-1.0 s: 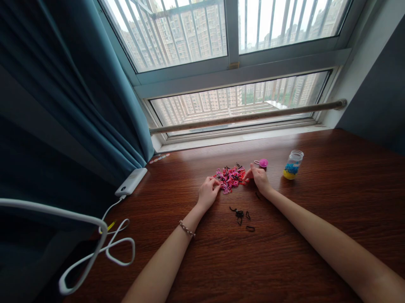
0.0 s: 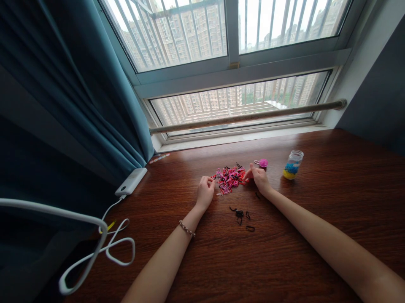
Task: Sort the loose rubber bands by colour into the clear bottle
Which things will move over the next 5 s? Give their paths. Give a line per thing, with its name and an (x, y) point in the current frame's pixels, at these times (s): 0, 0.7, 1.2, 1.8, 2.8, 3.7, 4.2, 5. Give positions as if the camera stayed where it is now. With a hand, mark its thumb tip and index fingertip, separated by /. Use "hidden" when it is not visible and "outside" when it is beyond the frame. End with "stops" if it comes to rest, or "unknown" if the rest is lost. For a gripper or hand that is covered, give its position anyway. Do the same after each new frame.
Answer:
black rubber band: (213, 178) (272, 252) (292, 277) stops
black rubber band: hidden hidden hidden hidden (213, 178) (225, 224) stops
black rubber band: hidden hidden hidden hidden (242, 173) (254, 204) stops
left hand: (214, 180)/(214, 183) (230, 195)/(233, 196) (217, 185)/(219, 185) (219, 187)/(220, 186) (215, 179)/(215, 179) (221, 185)/(225, 182) (218, 183)/(221, 179) (212, 178)/(213, 180)
right hand: (252, 164)/(244, 177) (248, 166)/(242, 176) (244, 170)/(239, 177) (254, 163)/(242, 171) (243, 170)/(239, 180) (241, 172)/(235, 178) (248, 167)/(239, 173) (250, 166)/(246, 181)

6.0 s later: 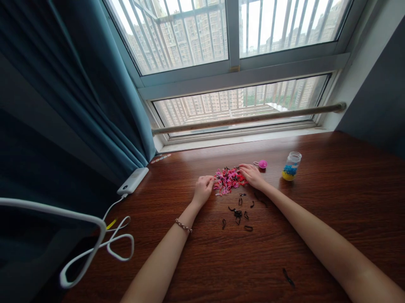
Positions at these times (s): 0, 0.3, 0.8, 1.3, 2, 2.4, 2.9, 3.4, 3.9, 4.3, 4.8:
black rubber band: hidden hidden hidden (217, 176) (230, 223) stops
left hand: (213, 180)/(217, 179) (218, 183)/(221, 180) (217, 182)/(220, 180) (215, 180)/(218, 177) (211, 179)/(215, 181) (218, 183)/(219, 173) (217, 183)/(220, 177) (219, 185)/(221, 179) (211, 180)/(210, 179) (206, 178)/(208, 176) (204, 183)/(209, 179)
right hand: (241, 170)/(237, 170) (251, 164)/(243, 168) (252, 164)/(242, 170) (240, 170)/(236, 169) (247, 168)/(245, 180) (247, 170)/(248, 182) (247, 171)/(247, 182) (247, 172)/(246, 182) (247, 172)/(246, 181) (247, 172)/(246, 181) (245, 175)/(248, 184)

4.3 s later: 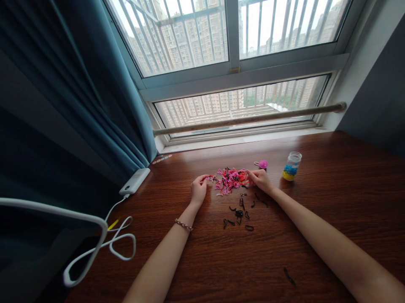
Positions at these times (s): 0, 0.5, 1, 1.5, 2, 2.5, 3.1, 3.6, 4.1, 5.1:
left hand: (206, 179)/(209, 177) (205, 183)/(210, 179) (208, 182)/(209, 183) (206, 180)/(208, 180) (235, 200)/(238, 195) (214, 183)/(218, 178) (212, 186)/(218, 182) (210, 181)/(211, 181) (234, 197)/(237, 194) (232, 192)/(234, 182)
right hand: (247, 172)/(247, 181) (245, 175)/(248, 184) (245, 188)/(247, 188) (249, 183)/(247, 185) (249, 176)/(249, 175) (249, 176)/(249, 175) (251, 190)/(247, 191) (249, 186)/(247, 189) (242, 181)/(237, 180) (244, 175)/(238, 177)

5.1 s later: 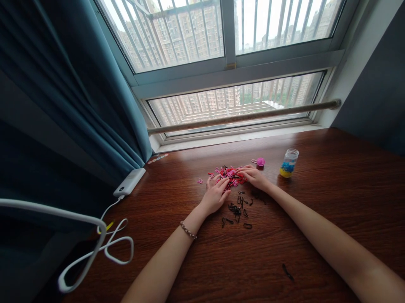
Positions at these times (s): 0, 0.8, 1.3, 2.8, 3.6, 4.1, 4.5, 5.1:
left hand: (230, 191)/(232, 180) (226, 188)/(229, 179) (214, 180)/(213, 178) (234, 197)/(234, 198) (219, 184)/(222, 184) (219, 186)/(221, 185) (215, 184)/(217, 181) (222, 186)/(225, 185)
right hand: (242, 173)/(236, 175) (245, 171)/(244, 168) (245, 171)/(244, 170) (240, 179)/(235, 179) (242, 174)/(241, 173) (243, 173)/(242, 173) (247, 167)/(243, 179) (240, 174)/(233, 177)

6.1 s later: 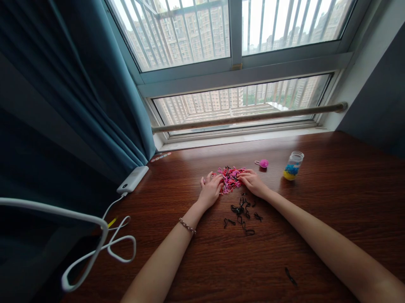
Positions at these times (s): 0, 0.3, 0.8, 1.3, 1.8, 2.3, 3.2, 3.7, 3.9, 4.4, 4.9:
left hand: (222, 184)/(225, 178) (222, 186)/(226, 182) (215, 181)/(219, 179) (236, 202)/(237, 202) (219, 182)/(222, 177) (222, 185)/(226, 185) (211, 179)/(211, 178) (214, 180)/(214, 180) (221, 184)/(222, 185) (239, 201)/(239, 201) (222, 183)/(225, 183)
right hand: (241, 177)/(236, 181) (243, 174)/(237, 178) (251, 168)/(242, 170) (254, 165)/(246, 170) (242, 178)/(250, 195) (241, 177)/(235, 178) (247, 173)/(240, 172) (245, 179)/(246, 191) (245, 175)/(242, 184) (240, 182)/(234, 182) (239, 183)/(234, 183)

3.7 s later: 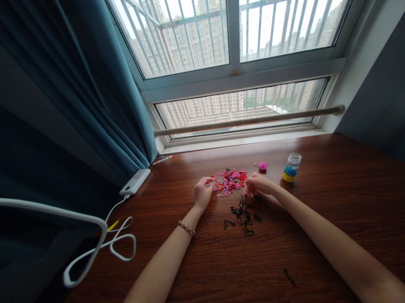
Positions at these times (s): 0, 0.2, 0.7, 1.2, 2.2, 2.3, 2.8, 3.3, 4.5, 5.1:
left hand: (214, 182)/(215, 181) (221, 186)/(222, 186) (238, 202)/(238, 203) (222, 185)/(225, 185) (212, 181)/(213, 181) (212, 181)/(212, 182) (209, 180)/(210, 180) (210, 179)/(212, 180) (223, 190)/(224, 191) (209, 183)/(208, 179)
right hand: (244, 180)/(246, 192) (245, 176)/(242, 186) (240, 183)/(234, 184) (239, 185)/(234, 185) (239, 185)/(234, 182) (239, 184)/(234, 182) (242, 178)/(238, 182) (246, 189)/(247, 200) (236, 191)/(231, 191) (240, 178)/(235, 180)

